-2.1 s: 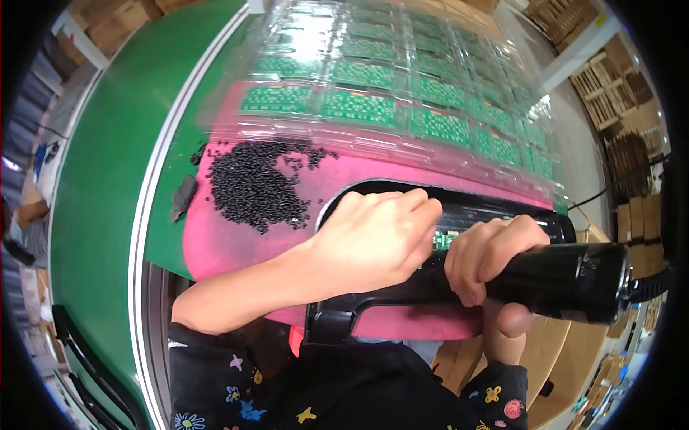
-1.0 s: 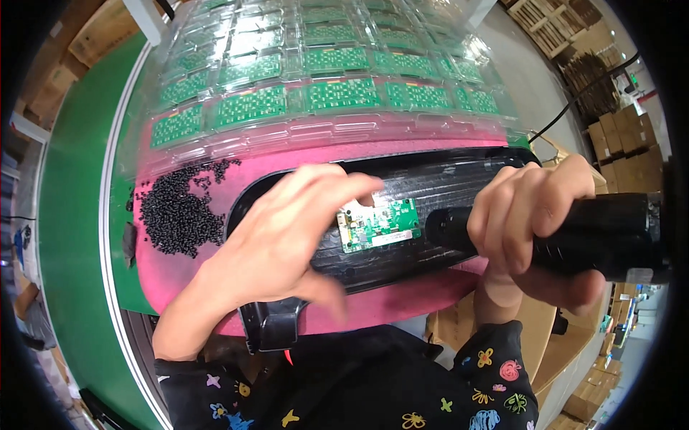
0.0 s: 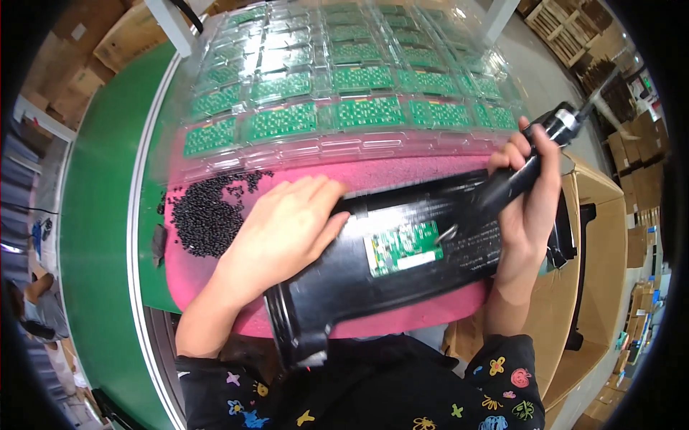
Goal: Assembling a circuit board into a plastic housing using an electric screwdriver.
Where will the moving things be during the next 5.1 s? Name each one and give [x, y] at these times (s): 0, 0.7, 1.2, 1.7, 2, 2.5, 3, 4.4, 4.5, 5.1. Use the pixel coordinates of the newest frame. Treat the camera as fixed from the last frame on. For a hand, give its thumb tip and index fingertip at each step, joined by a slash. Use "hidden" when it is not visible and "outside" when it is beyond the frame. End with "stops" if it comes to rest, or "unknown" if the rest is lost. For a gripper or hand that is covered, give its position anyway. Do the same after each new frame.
black electric screwdriver: [511, 181] [501, 151] stops
black plastic housing with circuit board: [409, 253] [449, 228] hidden hidden hidden [92, 328] stops
black plastic housing: hidden hidden [538, 262] [577, 281] [625, 271] [462, 267] [436, 258] [412, 264] stops
green circuit board: hidden hidden hidden hidden hidden hidden hidden [422, 240] [426, 247] [415, 262]
left hand: [345, 221]/[336, 196] [267, 287]/[271, 260] [69, 304]/[71, 274] [86, 241]/[72, 242] [94, 225]/[104, 188] [398, 253]/[402, 220] [358, 228]/[362, 213] [393, 249]/[414, 201] [398, 257]/[420, 198] [369, 291]/[374, 247]
right hand: [546, 133]/[523, 132] [622, 195]/[648, 191] [520, 280]/[550, 263] [600, 283]/[603, 281] unknown

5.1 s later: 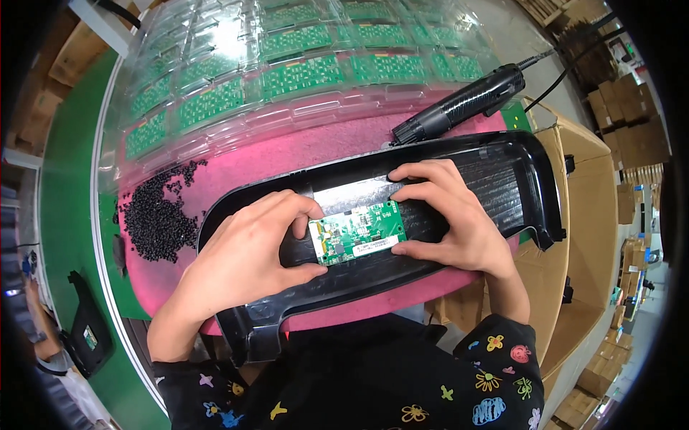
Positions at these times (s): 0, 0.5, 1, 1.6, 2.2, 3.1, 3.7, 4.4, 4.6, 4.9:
black electric screwdriver: [460, 105] [460, 105] [460, 105] [462, 73] [400, 110] [438, 142] [413, 143] [417, 162] [484, 153] [490, 126]
green circuit board: [357, 233] [353, 231] [338, 223] stops
left hand: [312, 268]/[312, 219] [310, 269]/[312, 219] [258, 183]/[243, 173] [191, 166]/[190, 168] [248, 185]/[248, 169] [280, 194]/[280, 177] [287, 206]/[284, 182] [289, 213]/[289, 193] [286, 213]/[288, 196] [273, 237]/[303, 219]
right hand: [404, 247]/[402, 199] [400, 246]/[397, 196] [477, 180]/[474, 175] [506, 16]/outside [477, 20]/[398, 2] [594, 108]/[532, 46] [589, 166]/[532, 71] [608, 246]/[582, 108] [631, 214]/[583, 95] [554, 131]/[482, 77]

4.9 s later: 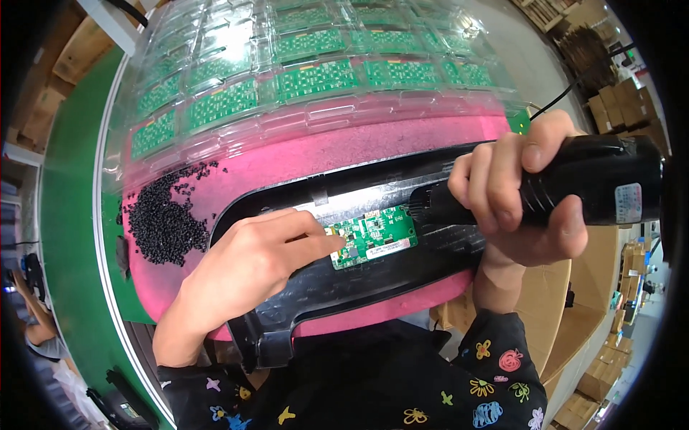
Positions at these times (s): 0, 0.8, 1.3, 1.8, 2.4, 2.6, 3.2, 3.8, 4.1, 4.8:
black electric screwdriver: [538, 188] [496, 248] [477, 289] [497, 270] [527, 205] [522, 202] [512, 247] [437, 355] [434, 333] [433, 220]
left hand: [304, 256]/[335, 238] [331, 253]/[346, 231] [330, 264]/[338, 250] [333, 254]/[343, 237] [307, 250]/[340, 236] [309, 252]/[337, 235] [331, 247]/[351, 224] [344, 264]/[353, 236] [331, 245]/[339, 214] [304, 241]/[314, 213]
right hand: [586, 213]/[537, 143] [606, 267]/[583, 206] [562, 337]/[565, 259] [581, 327]/[582, 244] [561, 216]/[522, 147] [549, 212]/[515, 149] [608, 261]/[586, 200] [568, 390]/[586, 297] [555, 363]/[550, 247] [372, 279]/[373, 172]

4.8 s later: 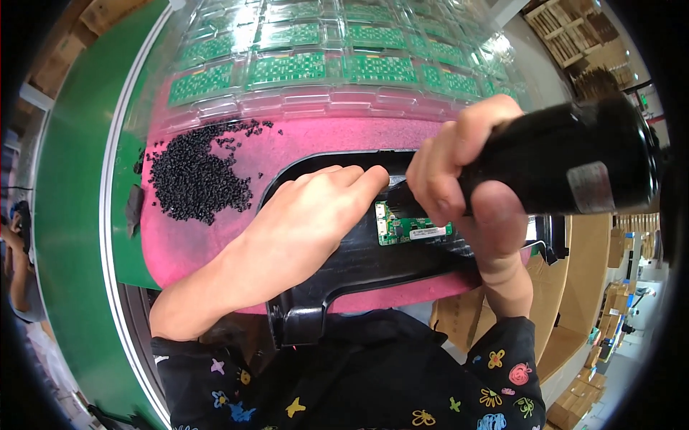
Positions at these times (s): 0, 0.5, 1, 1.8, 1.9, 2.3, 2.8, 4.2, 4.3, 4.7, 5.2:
black electric screwdriver: [522, 167] [527, 192] [525, 213] [526, 243] [528, 250] [527, 250] [540, 264] [561, 235] [560, 232] [555, 241] [555, 213]
left hand: [354, 211]/[371, 183] [371, 215]/[387, 188] [396, 238]/[393, 213] [365, 203]/[378, 189] [362, 207]/[380, 191] [365, 215]/[389, 199] [397, 245]/[436, 209] [354, 206]/[312, 126] [343, 172]/[314, 126] [355, 178]/[377, 130] [345, 164]/[327, 118]
right hand: [499, 192]/[467, 134] [604, 205]/[560, 153] [610, 216]/[572, 172] [493, 340]/[477, 244] [490, 349]/[471, 250] [525, 340]/[499, 234] [617, 339]/[623, 254] [600, 253]/[570, 200] [596, 245]/[565, 195] [576, 266]/[549, 207] [575, 238]/[551, 192]

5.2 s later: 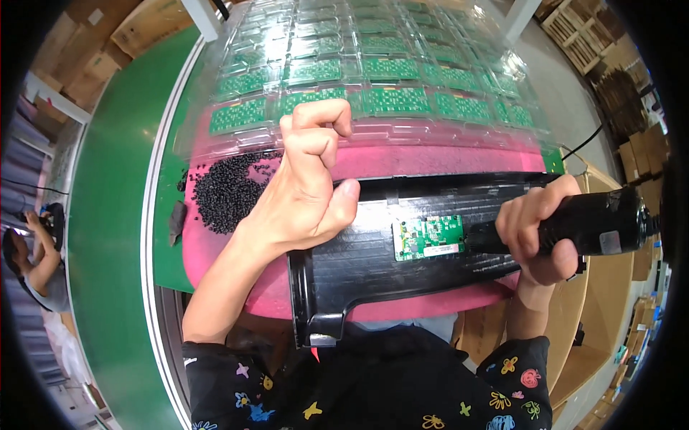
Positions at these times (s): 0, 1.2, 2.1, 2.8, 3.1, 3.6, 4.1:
black electric screwdriver: [560, 226] hidden [494, 124] stops
black plastic housing: [425, 244] [284, 274] [99, 296] [99, 296] hidden hidden hidden
green circuit board: [428, 238] [263, 290] [101, 291] [101, 291] hidden hidden hidden
clear plastic tray: [364, 73] [364, 73] [341, 52] outside hidden [642, 282] [555, 392]
left hand: [355, 189]/[335, 152] [197, 276]/[166, 239] [116, 299]/[107, 309] [148, 285]/[129, 279] [246, 231]/[223, 207] [461, 211]/[469, 192] [483, 213]/[497, 197]
right hand: [566, 248]/[546, 204] [612, 270]/[624, 273] [441, 117]/[439, 90] unknown

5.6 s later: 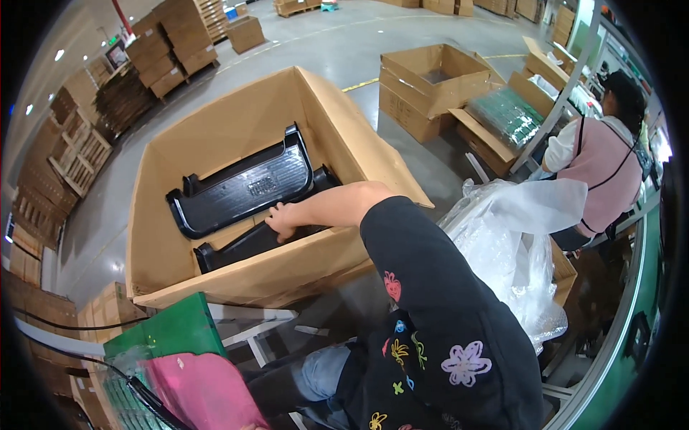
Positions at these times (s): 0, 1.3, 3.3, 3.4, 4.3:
black plastic housing: [267, 234] [87, 360] outside stops
left hand: [256, 428]/[252, 426] [304, 386]/[219, 398] outside outside outside

